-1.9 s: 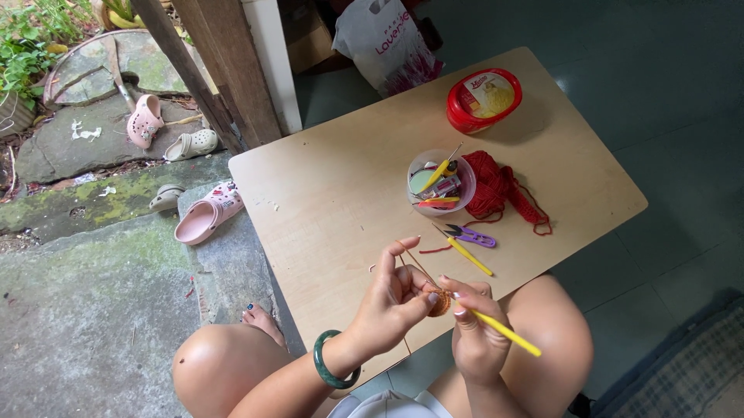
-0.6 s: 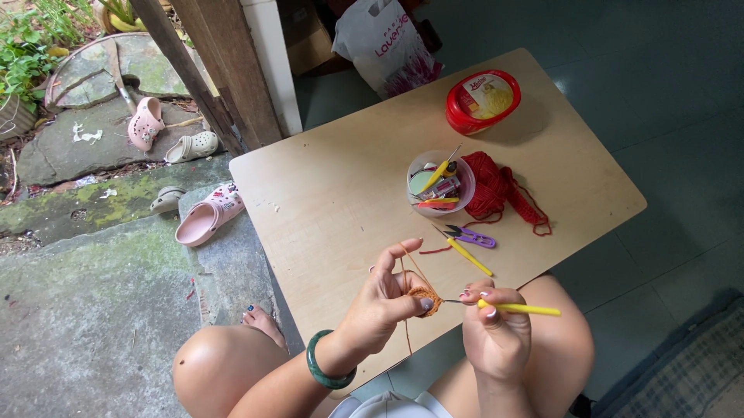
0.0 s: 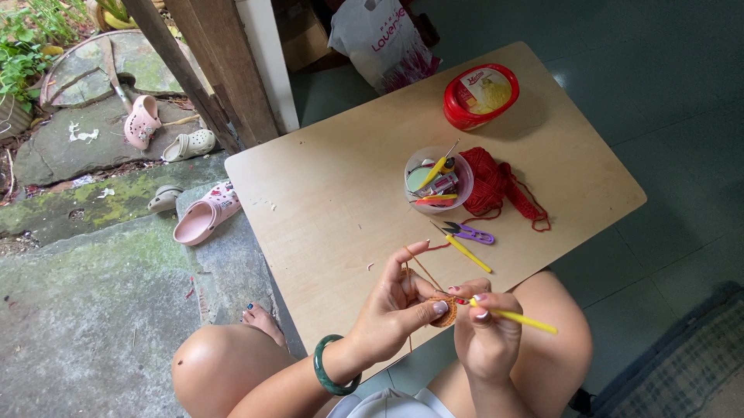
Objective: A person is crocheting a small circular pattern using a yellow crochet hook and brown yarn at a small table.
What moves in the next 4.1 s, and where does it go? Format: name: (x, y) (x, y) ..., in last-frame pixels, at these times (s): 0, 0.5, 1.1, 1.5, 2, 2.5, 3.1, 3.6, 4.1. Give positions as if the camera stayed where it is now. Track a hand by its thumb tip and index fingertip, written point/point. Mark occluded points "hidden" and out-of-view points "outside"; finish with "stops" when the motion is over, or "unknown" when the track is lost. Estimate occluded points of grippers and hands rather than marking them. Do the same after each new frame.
yellow crochet hook: (500, 312) (515, 318) (499, 354) (510, 306) (515, 309) (500, 354) (494, 363) stops
brown crochet circle with working yarn: (442, 311) (431, 311) (435, 302) (435, 306) (436, 309) (432, 299) (450, 307) (447, 307) (437, 299)
left hand: (442, 306)/(429, 243) (429, 298)/(418, 245) (434, 298)/(416, 248) (432, 298)/(418, 247) (434, 303)/(421, 250) (429, 298)/(417, 258) (450, 313)/(416, 248) (445, 310)/(420, 241) (440, 301)/(410, 239)
right hand: (475, 312)/(479, 307) (482, 316)/(481, 311) (467, 323)/(465, 321) (483, 305)/(483, 303) (487, 309)/(489, 306) (468, 320)/(463, 322) (469, 327)/(468, 329) stops

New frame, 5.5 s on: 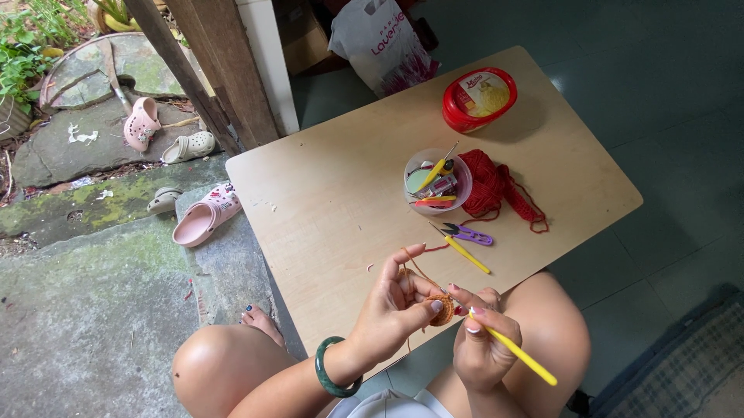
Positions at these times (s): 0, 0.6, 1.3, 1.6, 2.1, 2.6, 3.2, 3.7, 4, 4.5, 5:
yellow crochet hook: (502, 340) (511, 308) (507, 344) (498, 361) (496, 350) (489, 370) (507, 356) (510, 320) (503, 341) (503, 323) (485, 354)
brown crochet circle with working yarn: (441, 310) (438, 309) (432, 302) (439, 300) (449, 317) (456, 319) (441, 308) (432, 299) (424, 297) (434, 304) (436, 304)
left hand: (436, 302)/(424, 249) (435, 301)/(422, 250) (431, 300)/(413, 253) (440, 302)/(416, 252) (442, 318)/(427, 246) (452, 327)/(428, 247) (434, 306)/(414, 235) (428, 300)/(414, 237) (419, 292)/(410, 241) (443, 308)/(427, 246) (440, 308)/(421, 251)
right hand: (471, 321)/(477, 321) (490, 308)/(490, 305) (472, 322)/(468, 322) (470, 328)/(470, 330) (472, 326)/(470, 327) (466, 331)/(469, 337) (481, 334)/(480, 337) (485, 315)/(483, 307) (473, 324)/(470, 322) (477, 318)/(481, 311) (463, 325)/(456, 325)

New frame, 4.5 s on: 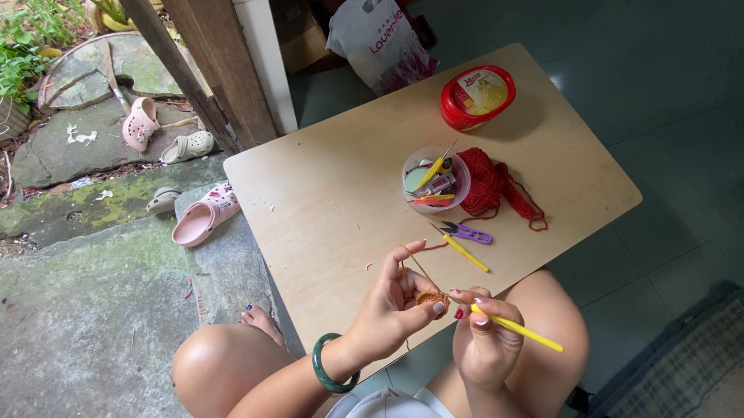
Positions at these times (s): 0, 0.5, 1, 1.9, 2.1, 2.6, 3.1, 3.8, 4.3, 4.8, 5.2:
yellow crochet hook: (502, 322) (484, 353) (498, 323) (499, 305) (494, 323) (508, 308) (512, 336) (499, 357) (513, 328) (467, 355) (500, 332)
brown crochet circle with working yarn: (432, 303) (434, 303) (436, 298) (434, 306) (444, 315) (438, 314) (430, 310) (453, 322) (430, 301) (440, 311) (433, 307)
left hand: (442, 307)/(426, 246) (438, 307)/(419, 251) (433, 298)/(415, 243) (436, 305)/(421, 246) (447, 316)/(431, 251) (433, 300)/(419, 249) (426, 297)/(409, 248) (448, 325)/(436, 255) (429, 302)/(410, 236) (441, 313)/(419, 255) (432, 307)/(417, 243)
right hand: (476, 317)/(480, 310) (462, 324)/(455, 324) (474, 316)/(480, 311) (487, 310)/(488, 302) (471, 320)/(472, 312) (487, 310)/(488, 306) (478, 322)/(478, 324) (478, 330)/(472, 334) (489, 320)/(486, 313) (452, 322)/(450, 326) (476, 321)/(477, 322)

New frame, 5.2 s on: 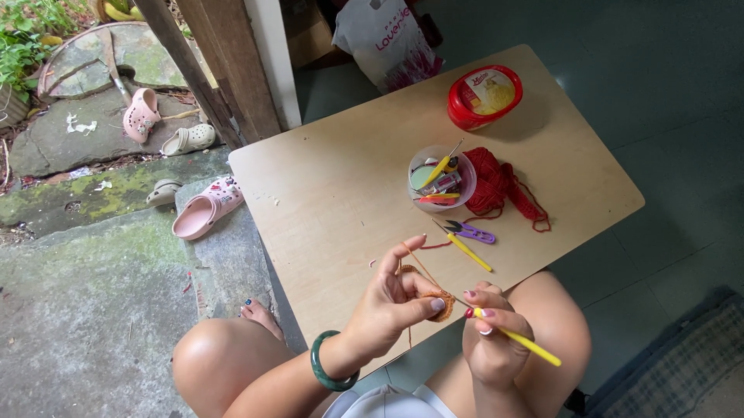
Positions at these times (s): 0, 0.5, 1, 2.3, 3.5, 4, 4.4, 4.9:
yellow crochet hook: (506, 332) (515, 315) (502, 330) (504, 365) (516, 320) (478, 355) (504, 331) (510, 312)
left hand: (439, 305)/(424, 241) (432, 307)/(429, 244) (450, 313)/(440, 255) (440, 303)/(423, 257) (437, 300)/(422, 237) (449, 315)/(431, 260) (447, 317)/(429, 246) (431, 316)/(433, 252)
right hand: (482, 321)/(483, 322) (496, 316)/(494, 310) (476, 321)/(478, 315) (477, 337)/(476, 336) (498, 316)/(494, 307) (464, 324)/(461, 326) (482, 325)/(485, 326) (498, 318)/(492, 311)

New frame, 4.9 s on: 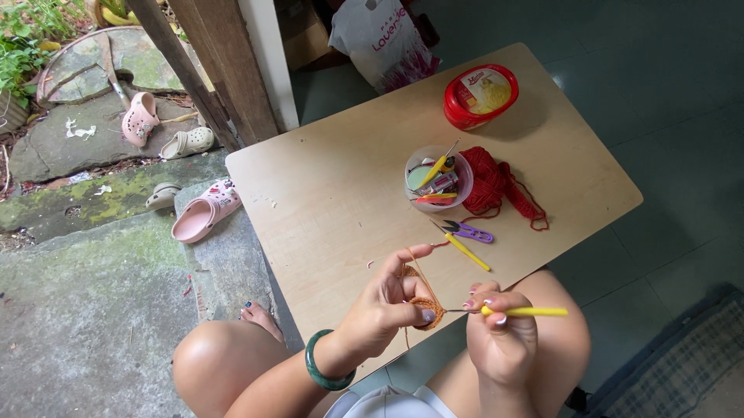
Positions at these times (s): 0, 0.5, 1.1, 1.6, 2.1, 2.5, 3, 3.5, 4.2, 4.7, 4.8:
yellow crochet hook: (507, 311) (497, 323) (514, 310) (514, 338) (496, 363) (487, 368) (507, 353) (489, 370) (502, 338) (478, 361) (489, 356)
brown crochet circle with working yarn: (427, 313) (446, 322) (440, 322) (435, 311) (445, 311) (451, 325) (436, 308) (422, 302) (439, 310) (449, 314) (453, 325)
left hand: (428, 316)/(430, 251) (449, 321)/(441, 259) (437, 309)/(431, 254) (430, 303)/(425, 254) (440, 309)/(430, 259) (447, 327)/(441, 255) (432, 305)/(420, 238) (421, 300)/(422, 246) (440, 308)/(434, 256) (450, 321)/(438, 270) (448, 320)/(443, 268)
right hand: (495, 317)/(489, 310) (475, 323)/(476, 313) (496, 315)/(492, 309) (484, 326)/(479, 325) (472, 331)/(471, 332) (464, 331)/(463, 337) (479, 336)/(479, 329) (465, 340)/(461, 339) (475, 324)/(476, 323) (462, 325)/(464, 335) (479, 344)/(466, 343)

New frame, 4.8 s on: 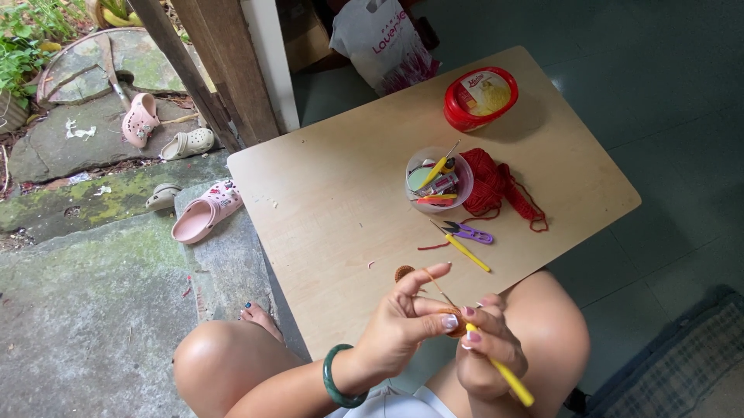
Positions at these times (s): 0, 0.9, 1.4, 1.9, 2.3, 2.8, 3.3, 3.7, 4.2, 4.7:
yellow crochet hook: (492, 356) (509, 346) (513, 329) (517, 328) (514, 327) (498, 321) (495, 304) (518, 327) (515, 348) (505, 365)
brown crochet circle with working yarn: (456, 325) (431, 304) (431, 304) (432, 304) (425, 302) (452, 321) (451, 317) (443, 319) (438, 316) (440, 310)
left hand: (450, 320)/(445, 269) (430, 297)/(422, 253) (431, 297)/(424, 255) (432, 297)/(424, 256) (428, 293)/(427, 259) (448, 318)/(442, 270) (445, 310)/(437, 257) (440, 309)/(429, 256) (434, 307)/(420, 259) (439, 304)/(421, 260)
right hand: (481, 344)/(468, 343) (489, 327)/(485, 330) (486, 321)/(490, 316) (489, 320)/(491, 314) (487, 322)/(487, 316) (477, 321)/(479, 311) (491, 308)/(487, 301) (492, 322)/(493, 317) (488, 336)/(486, 334) (478, 341)/(475, 338)

